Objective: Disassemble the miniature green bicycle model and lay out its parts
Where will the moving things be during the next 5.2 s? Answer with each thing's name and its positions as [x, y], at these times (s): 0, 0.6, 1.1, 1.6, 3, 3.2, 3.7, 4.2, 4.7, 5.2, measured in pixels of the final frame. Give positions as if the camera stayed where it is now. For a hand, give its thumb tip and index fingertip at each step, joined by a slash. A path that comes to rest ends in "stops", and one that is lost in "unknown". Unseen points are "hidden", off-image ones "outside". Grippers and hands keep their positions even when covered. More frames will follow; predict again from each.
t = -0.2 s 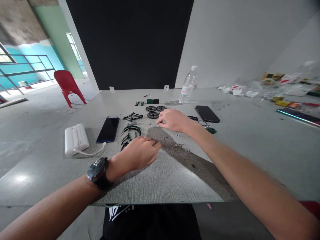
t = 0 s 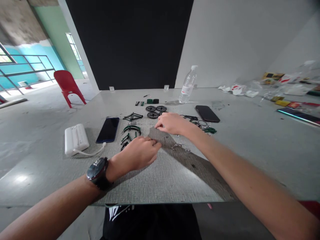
thin silver metal pin: [155, 127] [154, 124] [153, 124] [151, 124] stops
right hand: [158, 128]/[156, 131] [157, 123]/[154, 127] [157, 124]/[157, 129] [156, 123]/[152, 123] [154, 122]/[149, 122] stops

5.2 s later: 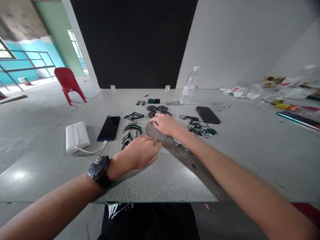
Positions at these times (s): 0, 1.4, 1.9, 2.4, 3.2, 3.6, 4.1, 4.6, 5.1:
thin silver metal pin: [150, 122] [149, 124] [149, 124] [149, 124] [150, 125] [152, 127] [156, 124] stops
right hand: [155, 122]/[150, 122] [154, 124]/[150, 124] [154, 124]/[150, 125] [154, 124]/[150, 124] [154, 124]/[152, 125] [155, 126]/[153, 128] [157, 123]/[157, 124] [155, 125]/[157, 127] [156, 126]/[159, 127]

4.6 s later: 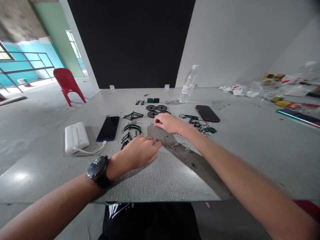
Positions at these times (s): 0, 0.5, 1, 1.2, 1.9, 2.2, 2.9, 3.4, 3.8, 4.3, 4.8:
right hand: [155, 124]/[157, 126] [155, 125]/[158, 126] [157, 122]/[154, 125] [156, 123]/[153, 126] [158, 122]/[156, 125] [158, 125]/[155, 126] [158, 125]/[156, 125] [157, 125]/[155, 125] [154, 123]/[151, 122] stops

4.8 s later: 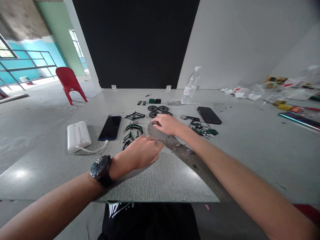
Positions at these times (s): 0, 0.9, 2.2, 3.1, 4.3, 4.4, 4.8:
right hand: [154, 124]/[152, 123] [154, 124]/[151, 123] [154, 125]/[150, 123] [170, 110]/[168, 111] [190, 126]/[191, 127] [191, 126]/[192, 127] [198, 132]/[199, 130]

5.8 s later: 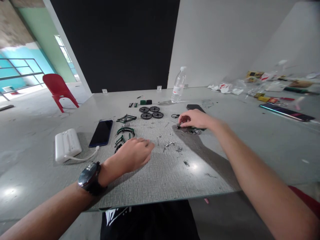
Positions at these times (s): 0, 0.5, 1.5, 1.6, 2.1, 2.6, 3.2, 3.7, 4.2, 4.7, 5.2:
right hand: [181, 127]/[179, 125] [187, 118]/[188, 118] [186, 120]/[183, 118] [184, 120]/[181, 118] [183, 124]/[182, 124] [188, 115]/[183, 113] [186, 119]/[182, 117] [184, 124]/[186, 125] [186, 119]/[186, 121] stops

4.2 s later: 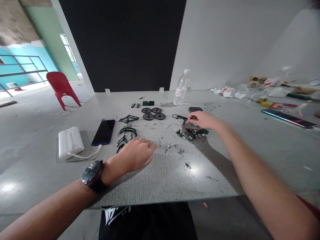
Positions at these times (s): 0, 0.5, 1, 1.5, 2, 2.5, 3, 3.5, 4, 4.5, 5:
small black-handled screwdriver: [183, 124] [183, 124] [180, 123] [175, 123] [175, 123] [175, 123] [175, 123] [175, 123] hidden hidden hidden
tiny silver metal rod: hidden hidden hidden hidden hidden [188, 125] [188, 126] [172, 116] [147, 119] [147, 122] [149, 121]
right hand: [188, 121]/[187, 123] [188, 124]/[188, 125] [186, 123]/[186, 125] [192, 126]/[191, 126] [189, 128]/[191, 127] [189, 126]/[189, 126] [189, 125]/[190, 126] [174, 115]/[172, 117] [149, 119]/[147, 122] [150, 122]/[147, 123] [154, 121]/[149, 123]

